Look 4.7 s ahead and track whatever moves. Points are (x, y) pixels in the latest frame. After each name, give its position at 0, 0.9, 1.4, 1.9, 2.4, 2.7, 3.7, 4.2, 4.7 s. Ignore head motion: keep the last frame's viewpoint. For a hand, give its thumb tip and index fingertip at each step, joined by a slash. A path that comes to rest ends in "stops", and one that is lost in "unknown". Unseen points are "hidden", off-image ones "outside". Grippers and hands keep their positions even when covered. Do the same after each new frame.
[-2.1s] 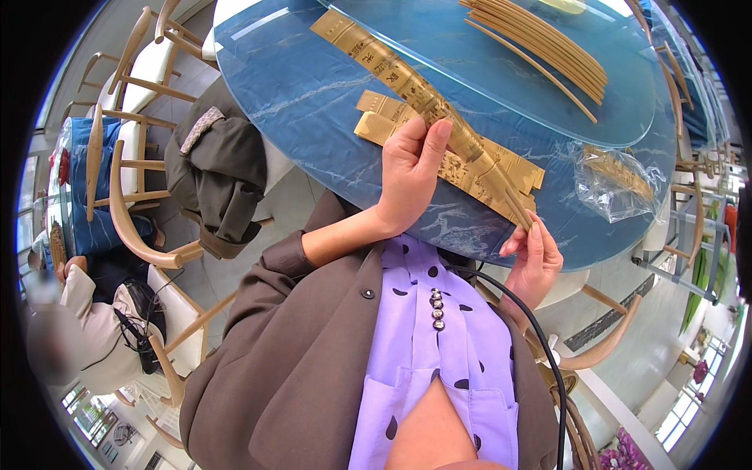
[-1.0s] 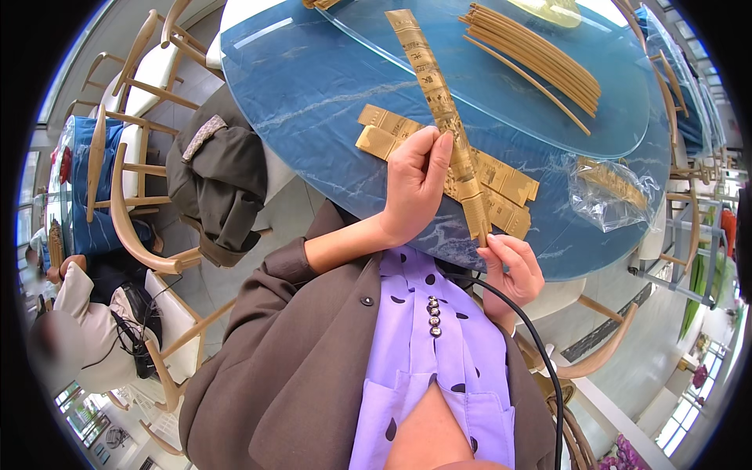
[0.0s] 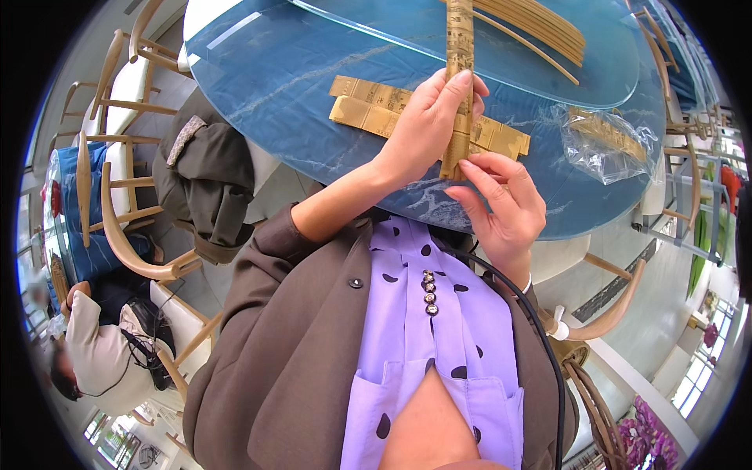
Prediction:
gold paper chopstick sleeve: (459, 68) (471, 69) (463, 65) (519, 142) (521, 146) (511, 138) outside outside outside
left hand: (468, 74)/(488, 92) (474, 92)/(481, 115) (465, 93)/(472, 116) (473, 178)/(459, 200) (440, 182)/(435, 195) (427, 185)/(442, 168) outside outside outside
right hand: (448, 186)/(463, 164) (449, 183)/(461, 164) (446, 179)/(452, 165) (586, 81)/(549, 74) (623, 101)/(581, 92) (614, 89)/(570, 76) (549, 111)/(518, 118) (537, 87)/(509, 98) (536, 67)/(527, 65)

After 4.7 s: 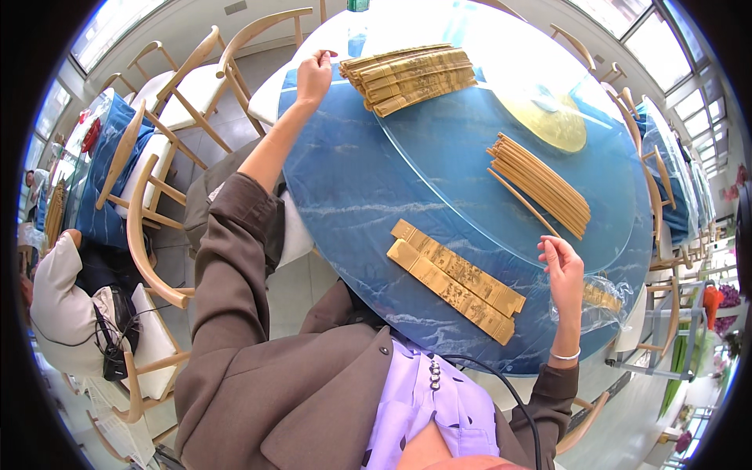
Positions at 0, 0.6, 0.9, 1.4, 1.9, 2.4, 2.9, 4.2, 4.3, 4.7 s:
pair of wooden chopsticks: (525, 201) (525, 201) (533, 208) (535, 211) (538, 211) (537, 210) (526, 220) (592, 333) stops
left hand: (327, 54)/(335, 56) (458, 286)/(457, 281) (455, 294)/(455, 288) (451, 291)/(452, 286) (450, 292)/(452, 287) (454, 292)/(455, 288) (453, 288)/(453, 284) (491, 299)/(501, 282) (491, 300)/(500, 282) (499, 295)/(497, 282)
right hand: (546, 243)/(541, 238) (538, 208)/(545, 201) (531, 205)/(537, 200) (535, 212)/(533, 207) (533, 208)/(540, 199) (528, 209)/(540, 198) (525, 221)/(532, 219) (618, 346)/(587, 324) (617, 347)/(587, 326) (624, 339)/(593, 325)

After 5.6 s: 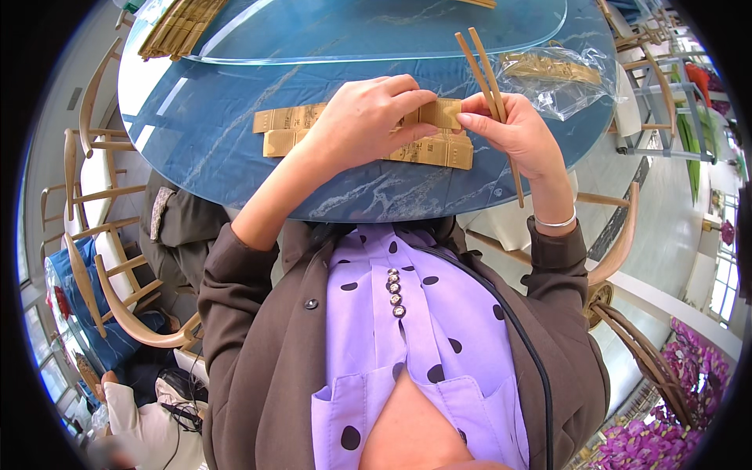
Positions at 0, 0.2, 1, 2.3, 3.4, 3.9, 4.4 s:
pair of wooden chopsticks: (498, 114) (499, 114) (486, 114) (488, 115) (480, 119) (481, 117) (488, 117)
left hand: (429, 129)/(430, 100) (431, 131)/(432, 103) (435, 143)/(444, 108) (427, 129)/(438, 94) (427, 139)/(441, 105) (430, 141)/(434, 107) (435, 138)/(434, 108)
right hand: (461, 117)/(455, 117) (459, 120)/(454, 119) (448, 125)/(450, 124) (449, 110)/(448, 122) (443, 125)/(442, 124) (439, 126)/(449, 127) (443, 118)/(464, 123)

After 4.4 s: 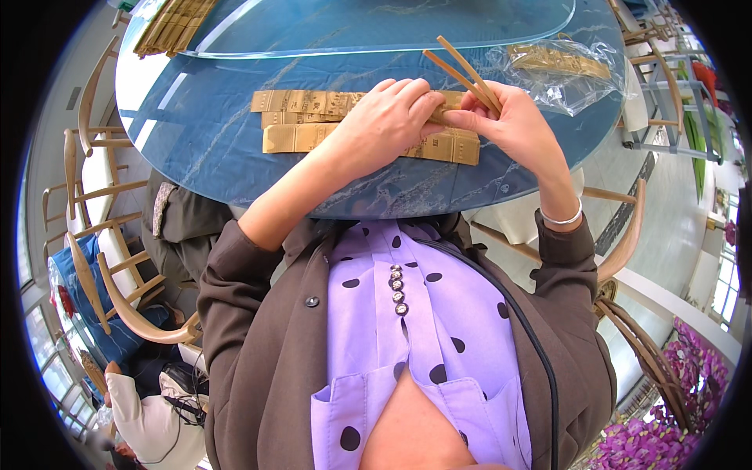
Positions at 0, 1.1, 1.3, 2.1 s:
pair of wooden chopsticks: (495, 110) (499, 130) (495, 128) (441, 130)
gold paper chopstick sleeve: (353, 103) (353, 102) (355, 103) (344, 86)
left hand: (440, 132)/(439, 100) (437, 128)/(431, 101) (439, 133)/(433, 106) (371, 91)/(409, 95)
right hand: (448, 111)/(470, 116) (487, 131)/(482, 125) (484, 126)/(482, 125) (446, 136)/(429, 119)

